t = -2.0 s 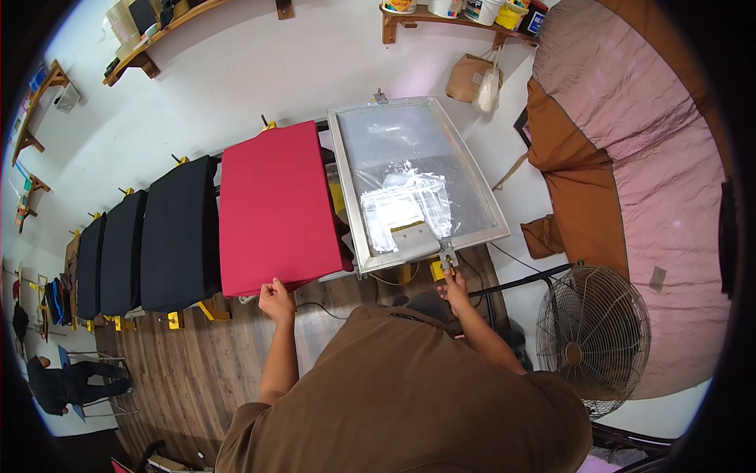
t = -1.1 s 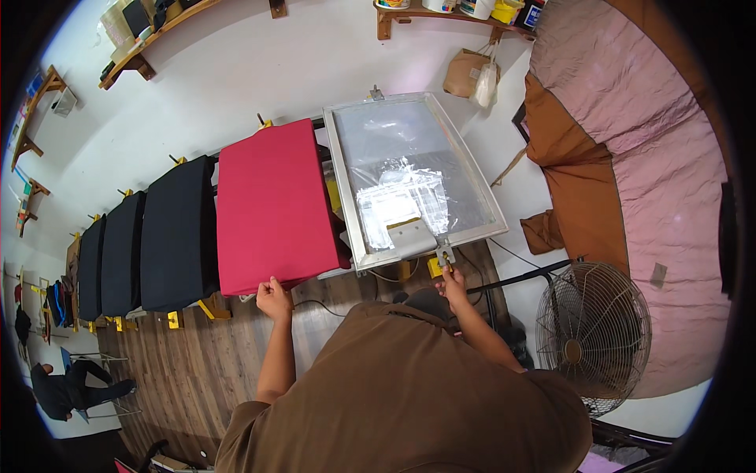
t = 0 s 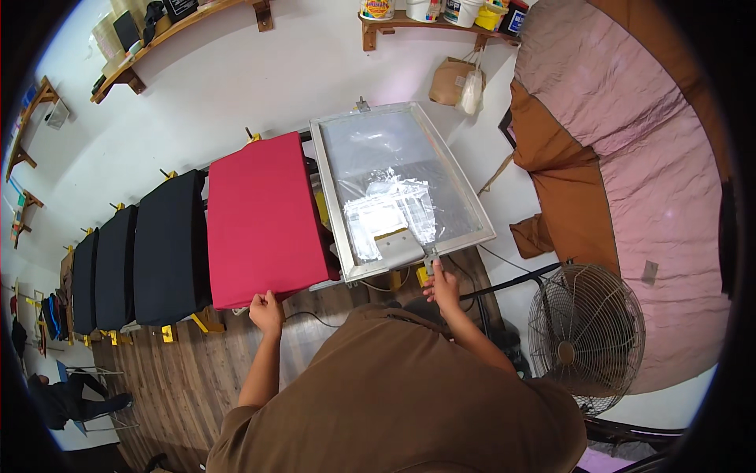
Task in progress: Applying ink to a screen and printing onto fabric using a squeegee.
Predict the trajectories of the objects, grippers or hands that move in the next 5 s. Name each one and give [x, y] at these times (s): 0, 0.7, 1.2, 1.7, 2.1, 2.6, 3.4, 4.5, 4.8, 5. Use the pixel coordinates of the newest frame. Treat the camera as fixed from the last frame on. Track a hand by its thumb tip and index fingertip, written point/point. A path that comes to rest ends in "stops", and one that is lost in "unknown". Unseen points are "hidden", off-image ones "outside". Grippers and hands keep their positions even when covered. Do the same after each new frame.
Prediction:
metal-handled squeegee: [398, 246] [398, 246] [398, 246] [394, 247] [382, 227] [388, 225] [376, 198] [385, 220] [379, 212] [388, 236]
left hand: [268, 290]/[268, 302] [267, 291]/[268, 303] [263, 292]/[266, 304] [264, 294]/[258, 303] [387, 240]/[377, 216] [382, 233]/[377, 229] [368, 209]/[365, 207] [377, 229]/[372, 227] [375, 216]/[372, 217] [378, 238]/[377, 237]
right hand: [438, 261]/[431, 273] [439, 259]/[422, 271] [433, 264]/[445, 259] [406, 268]/[396, 251] [392, 238]/[392, 231] [395, 232]/[397, 224] [385, 206]/[384, 202] [393, 228]/[394, 222] [391, 217]/[390, 211] [395, 240]/[390, 231]

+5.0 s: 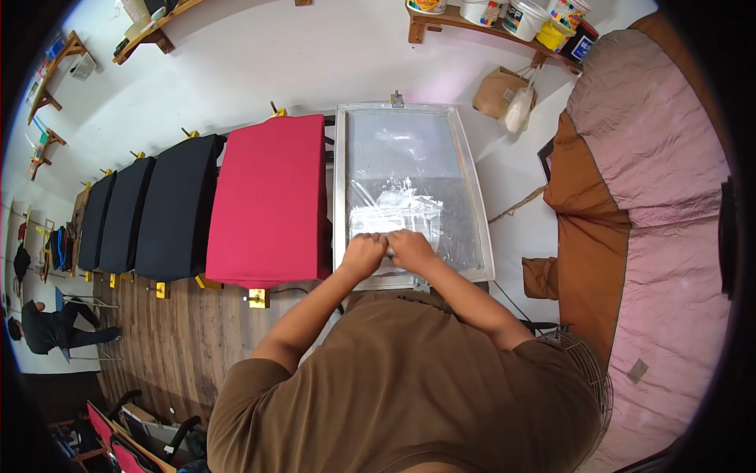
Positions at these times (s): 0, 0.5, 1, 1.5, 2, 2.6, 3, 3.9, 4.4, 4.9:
metal-handled squeegee: [389, 250] [389, 224] [388, 233] [389, 239] [389, 238] [389, 219] [387, 215] [384, 213] [392, 263] [388, 215]
left hand: [378, 248]/[378, 247] [379, 228]/[376, 227] [377, 237]/[373, 237] [378, 247]/[374, 245] [378, 238]/[377, 237] [378, 223]/[375, 221] [379, 220]/[376, 217] [376, 222]/[373, 219] [380, 262]/[379, 260] [378, 222]/[376, 216]
right hand: [395, 254]/[392, 244] [397, 233]/[397, 226] [394, 242]/[395, 235] [395, 250]/[398, 243] [393, 244]/[393, 235] [396, 227]/[397, 221] [394, 222]/[393, 216] [392, 225]/[392, 218] [398, 265]/[396, 256] [392, 223]/[393, 217]

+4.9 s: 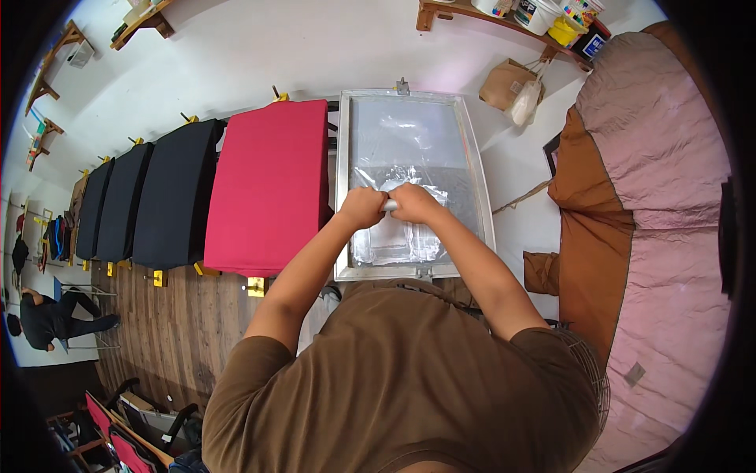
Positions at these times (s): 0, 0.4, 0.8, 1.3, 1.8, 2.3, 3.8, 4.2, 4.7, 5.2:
metal-handled squeegee: [390, 205] [389, 222] [391, 246] [391, 221] [394, 256] [390, 266] stops
left hand: [380, 211]/[378, 205] [380, 226]/[375, 224] [381, 250]/[375, 247] [382, 222]/[379, 218] [385, 257]/[381, 253] [386, 281]/[382, 261] [225, 259]/[229, 269] [237, 258]/[249, 269] [241, 258]/[251, 272] [245, 259]/[250, 277]
right hand: [395, 213]/[396, 206] [394, 231]/[395, 223] [398, 254]/[400, 246] [396, 228]/[396, 217] [401, 263]/[401, 254] [394, 280]/[395, 260] [422, 290]/[415, 298] [427, 284]/[420, 293] [432, 283]/[424, 291] [433, 284]/[435, 294]

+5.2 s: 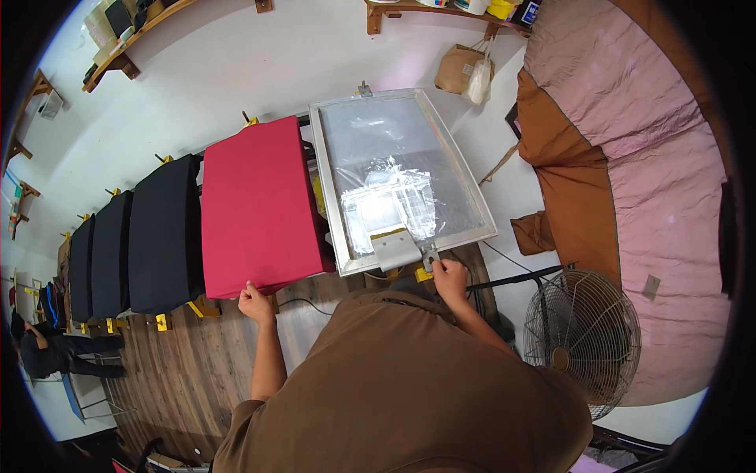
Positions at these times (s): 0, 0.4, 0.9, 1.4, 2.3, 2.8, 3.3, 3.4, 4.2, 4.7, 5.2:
left hand: [247, 280]/[255, 298] [243, 282]/[253, 299] [232, 286]/[255, 288] [236, 282]/[256, 291] [245, 282]/[256, 293] stops
right hand: [437, 261]/[440, 270] [445, 256]/[437, 267] [431, 258]/[423, 262] [424, 265]/[432, 259] [420, 266]/[426, 265] [422, 267]/[430, 264] stops

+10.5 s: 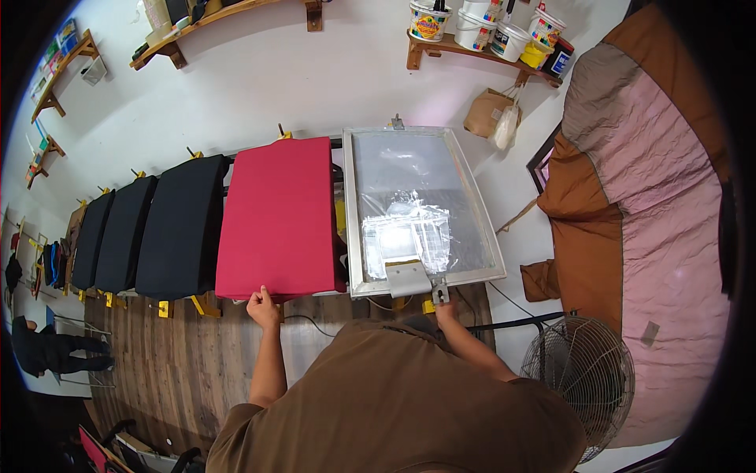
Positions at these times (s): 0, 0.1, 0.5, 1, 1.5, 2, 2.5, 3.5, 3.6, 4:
right hand: [436, 297]/[443, 291] [436, 298]/[444, 291] [434, 291]/[442, 286] [438, 291]/[446, 286] [436, 298]/[446, 290] [436, 291]/[444, 288] [437, 291]/[445, 288] [435, 294]/[444, 291] [437, 292]/[446, 288] [457, 291]/[452, 299]

